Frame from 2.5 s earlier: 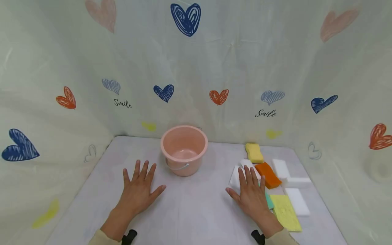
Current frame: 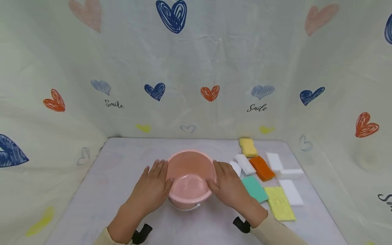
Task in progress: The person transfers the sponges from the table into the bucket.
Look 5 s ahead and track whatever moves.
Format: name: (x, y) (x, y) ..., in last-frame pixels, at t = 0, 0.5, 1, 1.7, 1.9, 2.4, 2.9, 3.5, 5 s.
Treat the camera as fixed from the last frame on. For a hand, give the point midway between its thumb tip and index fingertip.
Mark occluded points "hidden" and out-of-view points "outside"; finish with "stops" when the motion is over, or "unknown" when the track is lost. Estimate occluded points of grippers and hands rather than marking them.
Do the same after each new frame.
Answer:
green sponge: (254, 189) (254, 189) (254, 189) (254, 189) (252, 186) (252, 187) (251, 175) (241, 164) (187, 172)
right hand: (209, 172) (207, 176) (208, 176) (262, 192) (260, 197) (259, 201) (262, 182) (252, 170) (191, 174)

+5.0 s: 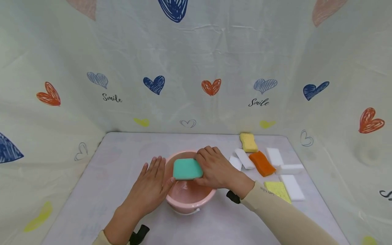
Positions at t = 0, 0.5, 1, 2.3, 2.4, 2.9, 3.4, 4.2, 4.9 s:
green sponge: (188, 169) (187, 191) stops
flat yellow sponge: (278, 193) (278, 193) (278, 193) (278, 193) (283, 198) (279, 196) (268, 186) (246, 159) (192, 169)
right hand: (192, 170) (193, 170) (209, 162) (285, 212) (285, 213) (283, 213) (277, 199) (258, 167) (198, 170)

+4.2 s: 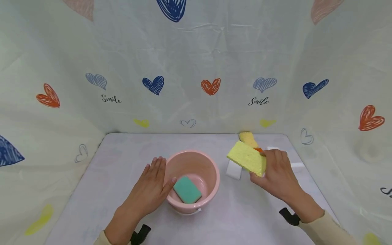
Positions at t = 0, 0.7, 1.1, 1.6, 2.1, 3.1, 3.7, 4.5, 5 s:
flat yellow sponge: (247, 159) (192, 169) (191, 171) (191, 187) stops
right hand: (258, 166) (199, 170) (196, 172) (197, 169) (206, 164) (269, 154) (265, 168) (264, 171) (269, 166)

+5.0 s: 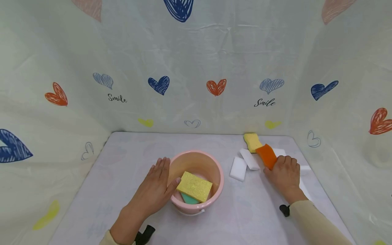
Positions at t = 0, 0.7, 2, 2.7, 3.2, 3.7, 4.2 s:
orange sponge: (268, 157) (231, 148) (194, 178) stops
right hand: (274, 169) (240, 155) (198, 171) (226, 152) (252, 151) (256, 162) (264, 168)

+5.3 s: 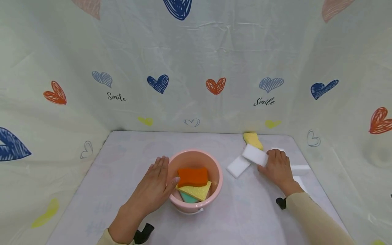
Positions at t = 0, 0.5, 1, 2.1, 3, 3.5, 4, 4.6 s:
white foam sponge: (256, 155) (252, 152) (240, 149) (197, 180) (194, 192) stops
right hand: (265, 162) (260, 158) (250, 154) (204, 183) (201, 187) (221, 165) (246, 158) (243, 161)

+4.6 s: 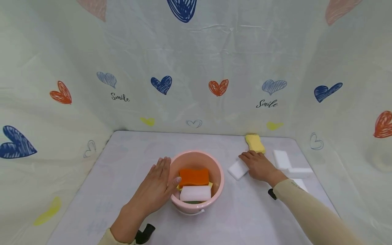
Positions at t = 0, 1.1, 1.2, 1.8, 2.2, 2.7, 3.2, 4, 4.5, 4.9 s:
white foam sponge: (239, 168) (244, 160) (245, 160) (244, 156) (236, 145) (204, 159) (194, 169) (196, 175) stops
right hand: (245, 163) (250, 163) (251, 163) (251, 160) (242, 150) (211, 162) (200, 170) (208, 164) (245, 145) (259, 144)

